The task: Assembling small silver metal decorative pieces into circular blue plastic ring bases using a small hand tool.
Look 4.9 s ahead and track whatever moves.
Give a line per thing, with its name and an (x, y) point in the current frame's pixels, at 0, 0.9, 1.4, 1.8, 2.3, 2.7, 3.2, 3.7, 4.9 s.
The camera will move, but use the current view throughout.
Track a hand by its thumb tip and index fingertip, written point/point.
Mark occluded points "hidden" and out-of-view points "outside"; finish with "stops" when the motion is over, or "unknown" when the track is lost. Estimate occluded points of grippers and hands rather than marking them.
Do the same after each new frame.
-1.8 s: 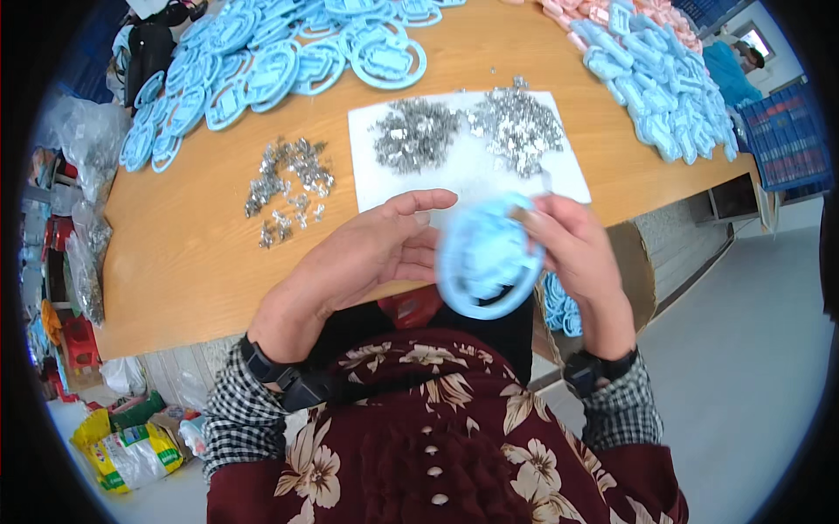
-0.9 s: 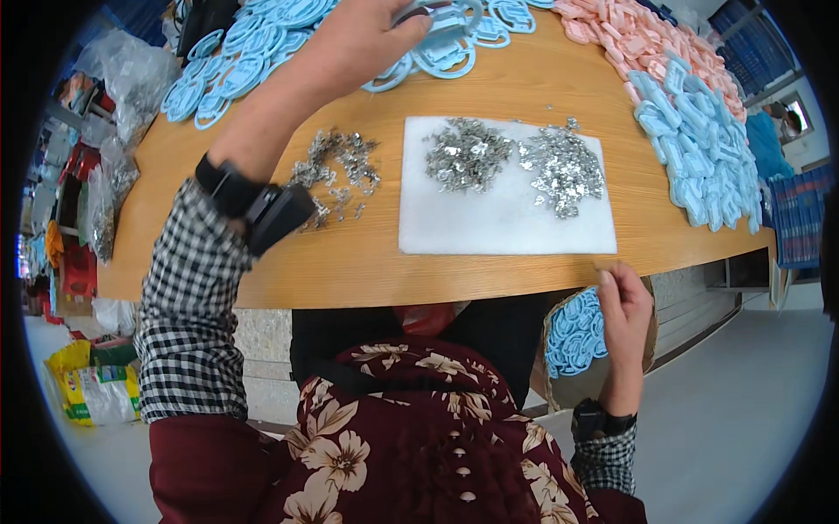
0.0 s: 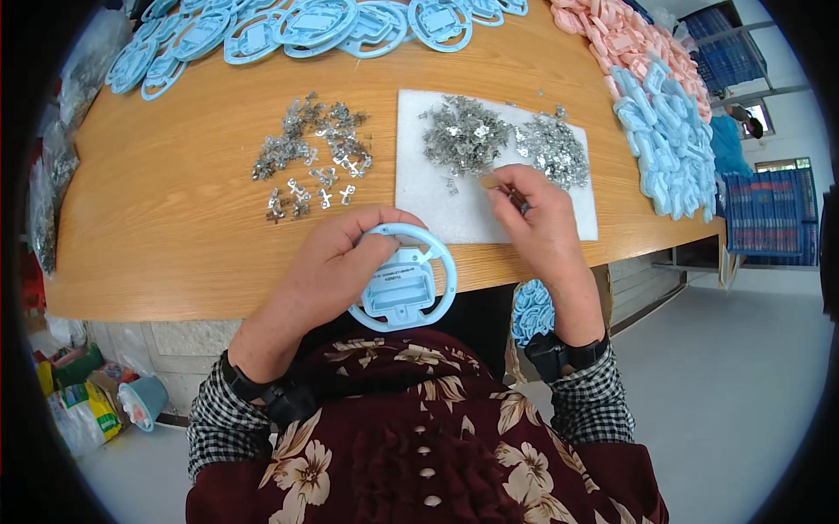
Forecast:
blue plastic ring base: (401, 278) (376, 266) (408, 252) (410, 248) (410, 246) (400, 227) (407, 226) (409, 229) (417, 233)
small thin metal hand tool: (514, 196) (416, 148) (467, 186) (462, 189) (463, 192) (494, 194) (469, 191) (445, 182) (485, 196)
small silver metal piece: hidden hidden (419, 191) (416, 184) (416, 187) (451, 186) (445, 211) (443, 212) hidden
left hand: (392, 245)/(418, 236) (366, 232)/(388, 223) (412, 199)/(407, 190) (406, 191)/(407, 190) (405, 190)/(407, 188) (381, 183)/(394, 169) (389, 194)/(401, 169) (390, 200)/(402, 174) (398, 201)/(403, 174)
right hand: (495, 196)/(495, 179) (398, 167)/(404, 158) (428, 202)/(438, 202) (427, 199)/(428, 196) (433, 209)/(440, 189) (458, 208)/(466, 195) (455, 222)/(463, 208) (454, 217)/(471, 212) (459, 197)/(464, 192)

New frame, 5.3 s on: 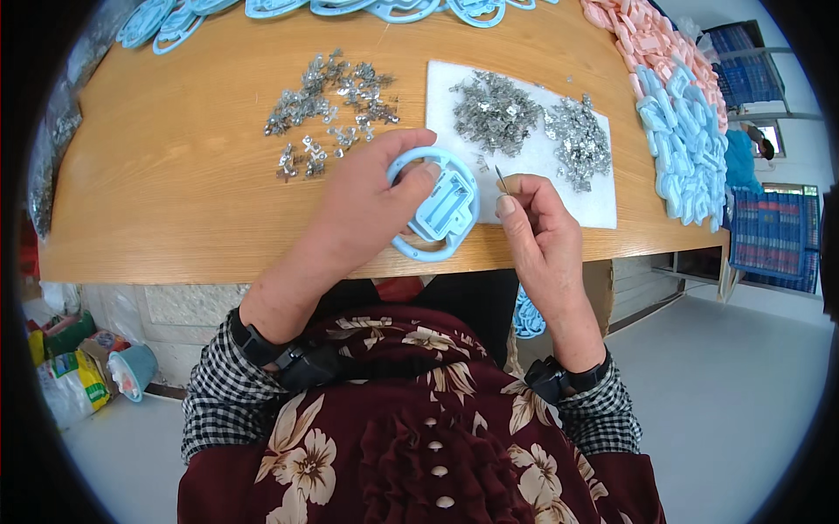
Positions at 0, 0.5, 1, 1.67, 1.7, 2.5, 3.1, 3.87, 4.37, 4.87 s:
blue plastic ring base: (434, 204) (454, 234) (404, 201) (402, 192) (404, 191) (440, 214) (462, 242) (447, 209) (439, 200) (439, 202)
small thin metal hand tool: (503, 183) (501, 187) (489, 179) (423, 191) (425, 191) (572, 180) (522, 187) (513, 183) (507, 181) (481, 182)
small silver metal piece: hidden hidden hidden hidden hidden (555, 170) (488, 180) (487, 156) (477, 175) hidden
left hand: (426, 169)/(429, 146) (448, 209)/(477, 168) (419, 155)/(456, 152) (424, 158)/(453, 143) (425, 154)/(452, 141) (449, 189)/(442, 166) (481, 175)/(479, 191) (459, 168)/(456, 151) (439, 185)/(425, 147) (442, 187)/(432, 151)
right hand: (504, 199)/(500, 190) (495, 210)/(476, 224) (492, 197)/(484, 182) (441, 224)/(440, 195) (442, 226)/(443, 199) (564, 180)/(566, 168) (503, 191)/(506, 176) (501, 159)/(497, 167) (481, 184)/(483, 183) (475, 185)/(478, 178)

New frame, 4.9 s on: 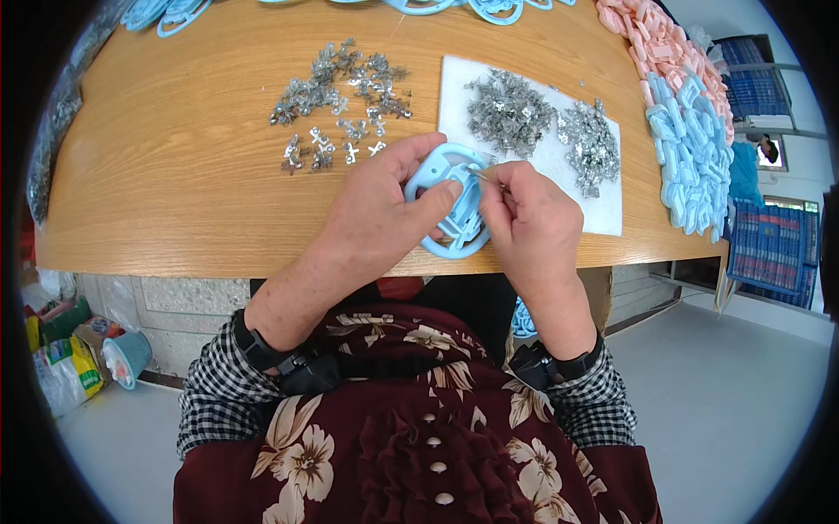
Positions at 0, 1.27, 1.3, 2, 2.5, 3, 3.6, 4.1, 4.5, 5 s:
blue plastic ring base: (451, 202) (453, 204) (454, 204) (472, 228) (423, 202) (420, 202) (418, 223) (386, 281) (390, 248) (406, 223)
small thin metal hand tool: (496, 185) hidden hidden (521, 180) (474, 191) (459, 197) (463, 202) (449, 149) (495, 161) (544, 176)
left hand: (456, 187)/(446, 149) (455, 190)/(448, 156) (457, 191)/(450, 158) (450, 207)/(466, 148) (438, 180)/(467, 164) (422, 170)/(465, 170) (432, 209)/(462, 195) (351, 264)/(393, 218) (363, 235)/(388, 179) (384, 182)/(407, 165)
right hand: (489, 187)/(492, 180) (518, 202)/(506, 188) (518, 202)/(508, 189) (523, 199)/(500, 218) (486, 202)/(486, 207) (464, 212)/(475, 214) (474, 210)/(479, 233) (440, 165)/(444, 151) (529, 152)/(526, 146) (517, 176)/(523, 176)

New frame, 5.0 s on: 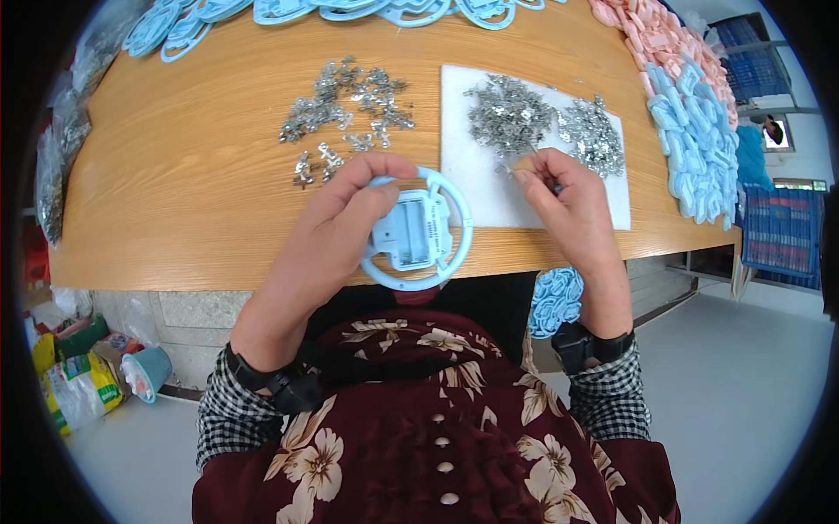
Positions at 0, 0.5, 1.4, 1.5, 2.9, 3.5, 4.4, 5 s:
blue plastic ring base: (414, 229) (446, 227) (454, 231) (454, 232) (458, 250) (422, 216) (402, 202) (586, 295)
small thin metal hand tool: (547, 176) (517, 173) (497, 186) (481, 183) (538, 188) (462, 208) (543, 186) hidden
small silver metal piece: (506, 170) (486, 181) (481, 204) (478, 201) hidden hidden hidden hidden
left hand: (391, 192)/(412, 174) (477, 185)/(472, 183) (445, 175)/(463, 175) (448, 176)/(465, 174) (454, 223)/(476, 183) (445, 189)/(480, 183) (438, 170)/(503, 186) (377, 0)/outside
right hand: (520, 177)/(526, 177) (502, 185)/(509, 176) (500, 215)/(509, 206) (494, 210)/(504, 199) (508, 195)/(486, 218) (470, 215)/(456, 211) (509, 192)/(497, 187) (621, 306)/(621, 313)

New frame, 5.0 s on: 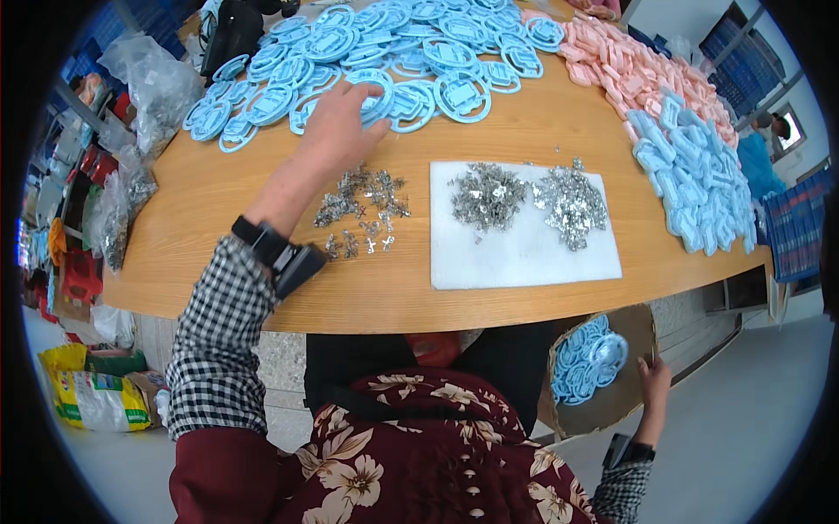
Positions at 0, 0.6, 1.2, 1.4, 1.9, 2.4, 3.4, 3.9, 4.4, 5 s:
blue plastic ring base: (367, 96) (410, 128) (424, 273) (428, 271) (428, 272) (428, 273) (421, 288) stops
small thin metal hand tool: hidden hidden (535, 256) (510, 246) (510, 240) (516, 234) (428, 254) (472, 263) (477, 268) (490, 246)
left hand: (376, 116)/(376, 89) (392, 106)/(393, 104) (418, 244)/(432, 238) (420, 244)/(433, 237) unknown
right hand: (643, 357)/(644, 364) (542, 292)/(541, 276) (515, 262)/(521, 253) (494, 250)/(499, 236) (493, 246)/(500, 237) (500, 257)/(507, 254) (451, 266)/(453, 259) (459, 275)/(462, 261) (470, 272)/(458, 250) (469, 257)/(464, 250)

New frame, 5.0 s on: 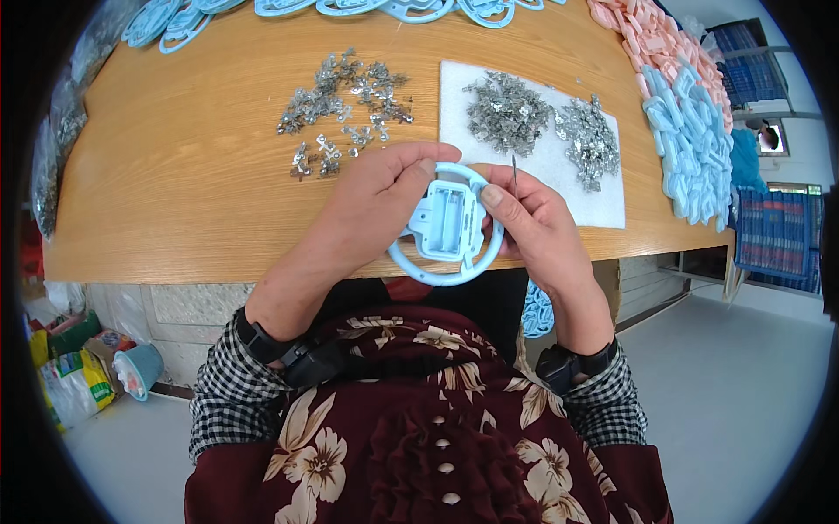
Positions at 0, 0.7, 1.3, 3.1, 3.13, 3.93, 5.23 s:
blue plastic ring base: (446, 224) (420, 207) (420, 208) (454, 245) (449, 251) (461, 230) (456, 222)
small thin metal hand tool: (514, 176) (486, 190) (447, 199) hidden hidden (540, 159) (477, 201)
left hand: (430, 170)/(451, 160) (427, 180)/(451, 174) (427, 189)/(460, 172) (459, 178)/(472, 185) (463, 182)/(472, 191) (468, 170)/(474, 171) (457, 202)/(459, 172)
right hand: (490, 186)/(476, 174) (493, 202)/(487, 218) (456, 211)/(465, 212) (574, 175)/(576, 165) (573, 174)/(574, 166) (509, 186)/(501, 194) (485, 213)/(486, 191)

